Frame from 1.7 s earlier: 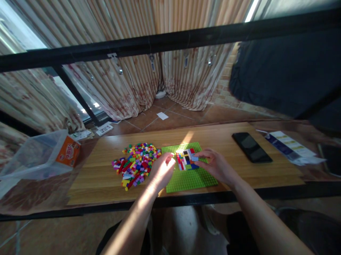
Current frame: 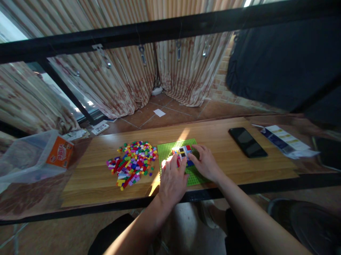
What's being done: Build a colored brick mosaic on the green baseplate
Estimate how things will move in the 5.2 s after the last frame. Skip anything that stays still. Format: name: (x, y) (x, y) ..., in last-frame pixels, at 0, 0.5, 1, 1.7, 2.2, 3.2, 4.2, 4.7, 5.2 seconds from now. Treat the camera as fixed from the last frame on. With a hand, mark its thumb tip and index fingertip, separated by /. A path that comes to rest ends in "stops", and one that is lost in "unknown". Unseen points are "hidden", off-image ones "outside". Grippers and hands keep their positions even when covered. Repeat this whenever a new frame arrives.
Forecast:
small red brick: hidden hidden hidden hidden hidden (177, 160) (190, 158) stops
left hand: (186, 174)/(186, 158) (186, 175)/(186, 158) (187, 176)/(186, 159) (143, 164)/(142, 158) (138, 164)/(138, 162) (179, 159)/(182, 158) (175, 161)/(176, 161) (174, 161)/(176, 161) (187, 170)/(188, 157)
right hand: (189, 154)/(190, 146) (188, 154)/(189, 148) (188, 155)/(189, 149) (191, 150)/(191, 147) (205, 139)/(201, 141) (179, 164)/(174, 156) (190, 162)/(184, 156) (191, 160)/(188, 152) (193, 149)/(191, 148)

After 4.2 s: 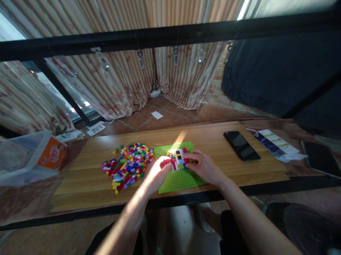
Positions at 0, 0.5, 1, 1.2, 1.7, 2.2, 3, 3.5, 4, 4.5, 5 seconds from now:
left hand: (172, 164)/(173, 163) (171, 164)/(172, 164) (183, 173)/(185, 160) (188, 178)/(190, 164) (186, 178)/(189, 163) (186, 177)/(189, 163) (179, 171)/(174, 156) (177, 169)/(174, 151) (115, 169)/(120, 166) (114, 174)/(116, 174) (114, 163)/(116, 167)
right hand: (187, 164)/(181, 159) (188, 162)/(185, 155) (190, 152)/(188, 150) (189, 153)/(188, 151) (185, 155)/(186, 152) (184, 156)/(185, 152) (188, 150)/(185, 152) (187, 151)/(187, 149) (186, 154)/(188, 150) (186, 154)/(188, 149) (196, 144)/(193, 145)

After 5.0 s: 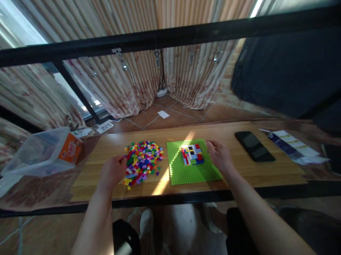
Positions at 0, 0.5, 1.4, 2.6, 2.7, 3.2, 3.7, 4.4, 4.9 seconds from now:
long red brick: (129, 161) (148, 157) (191, 162) (195, 161) (195, 162) (163, 166) (160, 162) stops
long light blue brick: hidden hidden hidden hidden hidden hidden hidden (141, 170) (166, 168)
left hand: (126, 159)/(128, 163) (154, 160)/(152, 159) (188, 162)/(190, 169) (193, 163)/(193, 165) (191, 165)/(192, 166) (156, 167)/(159, 168) (127, 170)/(129, 168) (140, 172)/(140, 174) (164, 169)/(166, 172)
right hand: (206, 142)/(203, 144) (207, 143)/(203, 142) (196, 163)/(191, 161) (203, 161)/(202, 161) (204, 159)/(202, 160) (194, 159)/(193, 162) (189, 159)/(187, 163) (185, 161)/(184, 165) (166, 166)/(164, 169)

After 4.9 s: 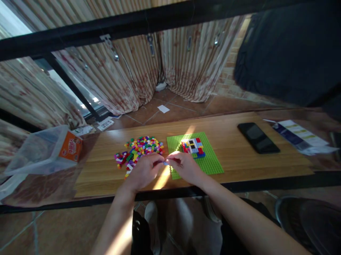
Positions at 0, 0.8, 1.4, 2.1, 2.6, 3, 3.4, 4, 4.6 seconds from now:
long light blue brick: (166, 163) (155, 154) (188, 157) (197, 154) stops
left hand: (164, 164)/(167, 167) (152, 156)/(156, 155) (179, 159)/(181, 157) (190, 156)/(193, 155) (193, 155)/(193, 157) (193, 156)/(193, 157) (193, 156)/(192, 159) (191, 157)/(192, 157) (194, 156)/(194, 157)
right hand: (166, 161)/(165, 164) (163, 159)/(159, 159) (195, 155)/(191, 157) (204, 154)/(202, 155) (207, 148)/(205, 154) (202, 149)/(203, 154) stops

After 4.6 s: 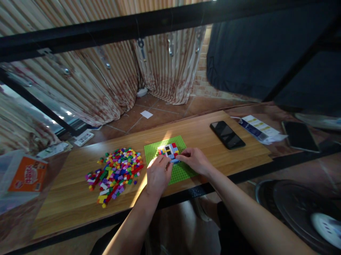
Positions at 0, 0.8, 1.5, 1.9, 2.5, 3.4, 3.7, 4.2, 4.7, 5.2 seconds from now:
left hand: (171, 163)/(171, 164) (172, 163)/(172, 166) (120, 163)/(125, 158) (95, 169)/(99, 165) (102, 166)/(107, 162) (150, 159)/(155, 158) (152, 159)/(157, 159) stops
right hand: (176, 156)/(179, 158) (179, 151)/(181, 158) (142, 169)/(138, 171) (128, 172)/(131, 171) (128, 170)/(128, 168) (182, 154)/(181, 150) (180, 154)/(180, 152) (179, 153)/(179, 153) stops

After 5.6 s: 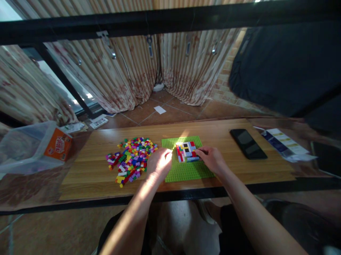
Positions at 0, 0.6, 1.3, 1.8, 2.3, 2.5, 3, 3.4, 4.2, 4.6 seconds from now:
small pink brick: hidden hidden hidden (179, 152) (178, 150) (177, 152) (180, 152) (187, 151) (199, 154) (198, 154)
short red brick: hidden hidden (169, 149) (173, 150) (172, 148) (173, 150) (173, 150) (170, 152) (173, 156) (173, 157)
left hand: (169, 153)/(172, 155) (152, 153)/(156, 151) (170, 151)/(171, 151) (182, 154)/(181, 149) (181, 153)/(180, 146) (180, 154)/(180, 146) (180, 154)/(179, 145) (181, 154)/(181, 149) (178, 159)/(180, 157) (178, 159)/(180, 160)
right hand: (195, 150)/(194, 154) (198, 145)/(196, 150) (189, 148)/(186, 149) (181, 153)/(178, 152) (180, 154)/(178, 152) (180, 153)/(177, 152) (181, 154)/(180, 156) (190, 150)/(189, 154) (199, 155)/(197, 158) (199, 156)/(196, 157)

